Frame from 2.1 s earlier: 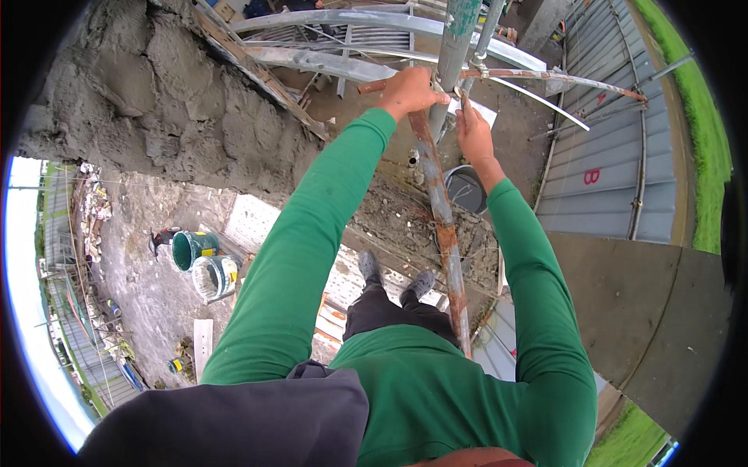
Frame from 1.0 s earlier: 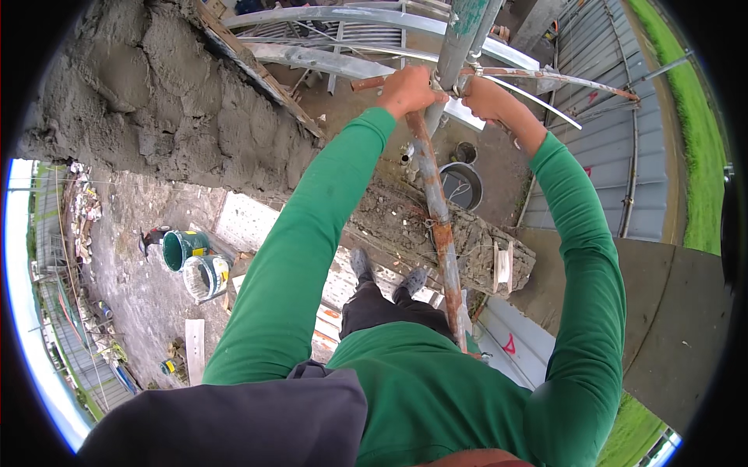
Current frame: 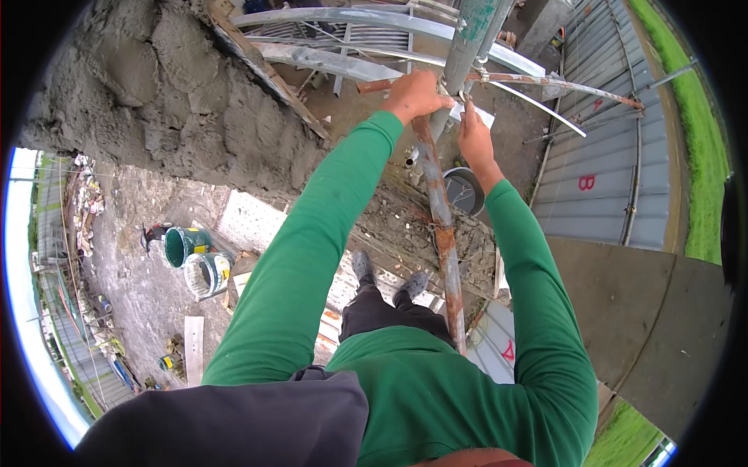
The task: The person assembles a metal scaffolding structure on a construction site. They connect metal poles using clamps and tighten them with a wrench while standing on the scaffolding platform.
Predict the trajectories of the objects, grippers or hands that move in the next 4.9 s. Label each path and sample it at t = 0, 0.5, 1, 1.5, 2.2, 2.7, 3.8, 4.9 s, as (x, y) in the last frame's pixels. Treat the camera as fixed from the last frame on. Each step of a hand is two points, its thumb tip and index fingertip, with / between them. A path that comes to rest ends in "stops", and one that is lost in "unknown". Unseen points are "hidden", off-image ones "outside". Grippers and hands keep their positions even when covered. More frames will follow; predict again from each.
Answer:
silver metal wrench: (466, 102) (464, 100) (478, 105) (460, 108) (457, 107) (461, 119) hidden (471, 317)
left hand: (451, 105)/(431, 84) (449, 104)/(427, 88) (452, 106)/(431, 85) (450, 105)/(433, 87) (446, 105)/(433, 77) (448, 108)/(434, 78) (429, 95)/(428, 66) (440, 71)/(434, 62)
right hand: (461, 117)/(467, 102) (472, 114)/(473, 113) (482, 110)/(483, 109) (458, 111)/(462, 101) (455, 111)/(458, 105) (461, 123)/(458, 133) (509, 131)/(517, 137) (464, 328)/(461, 330)

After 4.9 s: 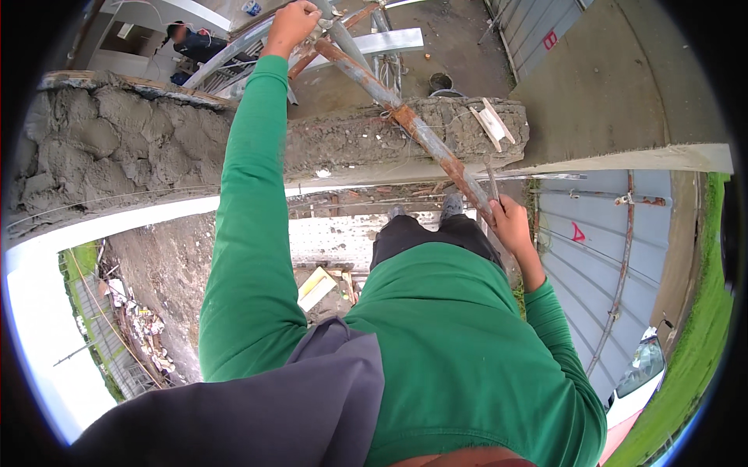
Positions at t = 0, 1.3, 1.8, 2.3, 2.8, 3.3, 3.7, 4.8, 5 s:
silver metal wrench: (493, 187) (507, 179) (503, 181) (488, 185) stops
left hand: (314, 11)/(308, 10) (393, 116)/(380, 108) (387, 108)/(381, 109) (404, 116)/(394, 119) (381, 98)/(375, 105) (414, 116)/(403, 122) (393, 107)/(383, 108) (401, 103)/(392, 106) (377, 87)/(368, 86)
right hand: (493, 201)/(493, 207) (502, 188)/(515, 193) (479, 201)/(507, 193) (471, 208)/(498, 193) stops

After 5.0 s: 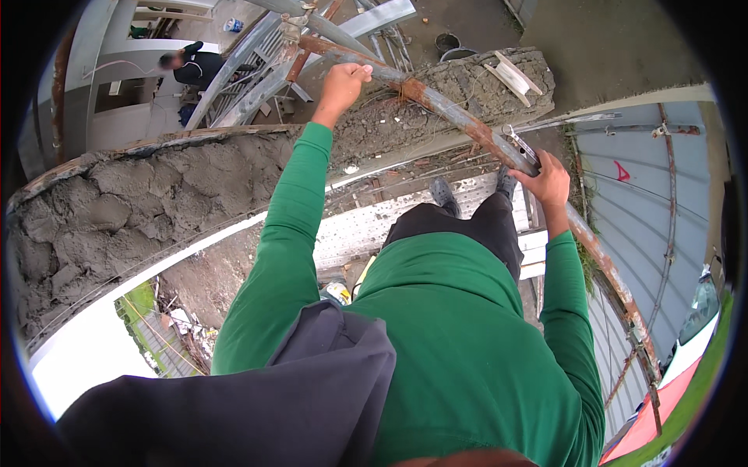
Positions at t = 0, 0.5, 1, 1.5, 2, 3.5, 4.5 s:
silver metal wrench: (521, 145) (478, 149) (425, 124) (391, 104) (418, 116) (402, 115) (420, 118)
left hand: (377, 72)/(369, 73) (468, 164)/(461, 142) (431, 144)/(436, 146) (391, 119)/(391, 129) (432, 127)/(427, 130) (407, 128)/(408, 134) (429, 130)/(422, 131)
right hand: (513, 172)/(535, 153) (480, 157)/(480, 145) (513, 183)/(525, 149) (517, 184)/(527, 160) (516, 187)/(525, 166) stops

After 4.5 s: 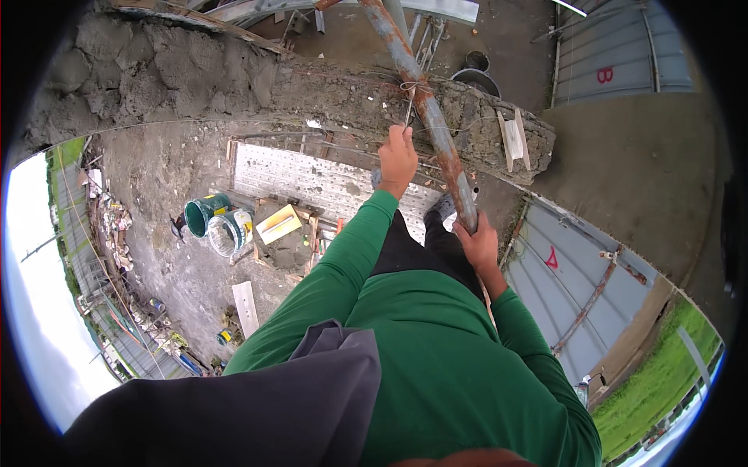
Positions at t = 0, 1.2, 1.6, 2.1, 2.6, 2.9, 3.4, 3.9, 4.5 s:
silver metal wrench: (409, 112) (409, 107) (410, 102) (410, 116) (415, 102) (413, 100) (405, 98) (401, 99) (391, 95)
left hand: (409, 128)/(403, 125) (411, 123)/(405, 122) (410, 117)/(410, 119) (411, 138)/(402, 119) (421, 130)/(413, 107) (415, 120)/(410, 102) (408, 111)/(394, 119) (401, 110)/(389, 122) (395, 104)/(387, 126)

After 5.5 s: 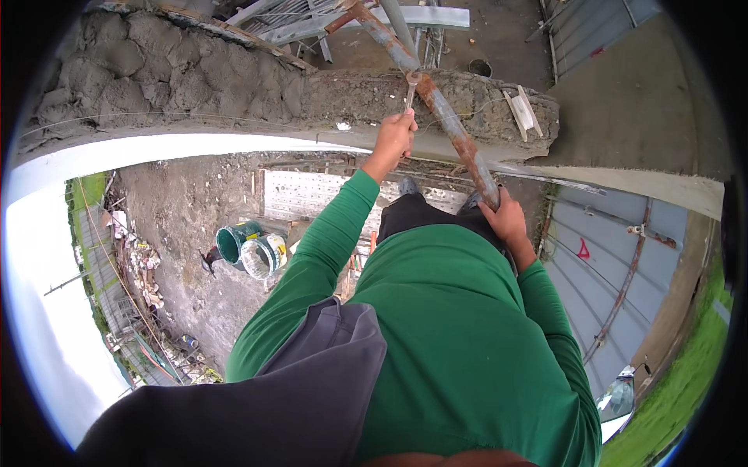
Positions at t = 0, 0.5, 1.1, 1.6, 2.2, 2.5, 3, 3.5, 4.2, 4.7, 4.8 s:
silver metal wrench: (410, 96) (426, 97) (410, 85) (383, 68) (400, 63) (404, 69) (392, 61) (406, 81) (424, 102) (423, 99) (423, 95)
left hand: (409, 107)/(412, 128) (428, 104)/(434, 122) (407, 93)/(399, 104) (376, 71)/(371, 74) (396, 55)/(386, 54) (399, 59)/(391, 58) (389, 59)/(381, 61) (401, 80)/(392, 84) (425, 113)/(429, 131) (423, 109)/(425, 126) (420, 104)/(422, 121)

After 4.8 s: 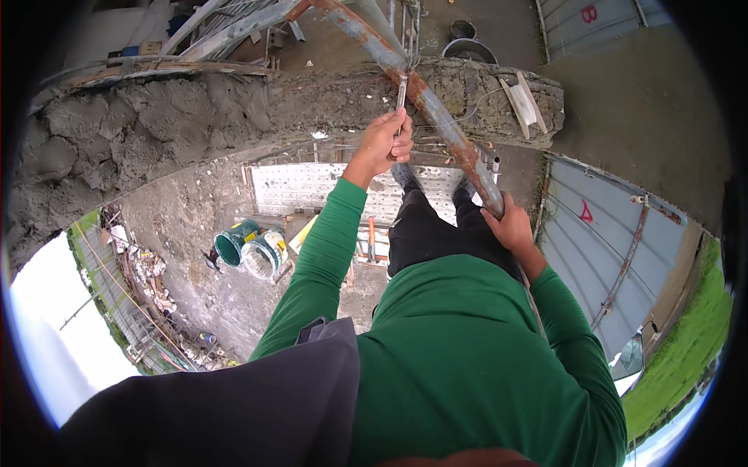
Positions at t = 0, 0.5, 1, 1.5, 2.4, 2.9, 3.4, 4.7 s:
silver metal wrench: (402, 95) (409, 91) (413, 93) (422, 95) (432, 77) (434, 56) (391, 80) (398, 87)
left hand: (400, 106)/(405, 126) (411, 88)/(405, 118) (424, 101)/(420, 127) (438, 91)/(433, 116) (464, 63)/(465, 83) (463, 26)/(471, 38) (374, 92)/(379, 95) (386, 96)/(384, 121)
right hand: (482, 211)/(498, 194) (469, 209)/(481, 192) (480, 208)/(491, 193) (488, 204)/(501, 191) (484, 206)/(497, 193) (485, 207)/(498, 192) stops

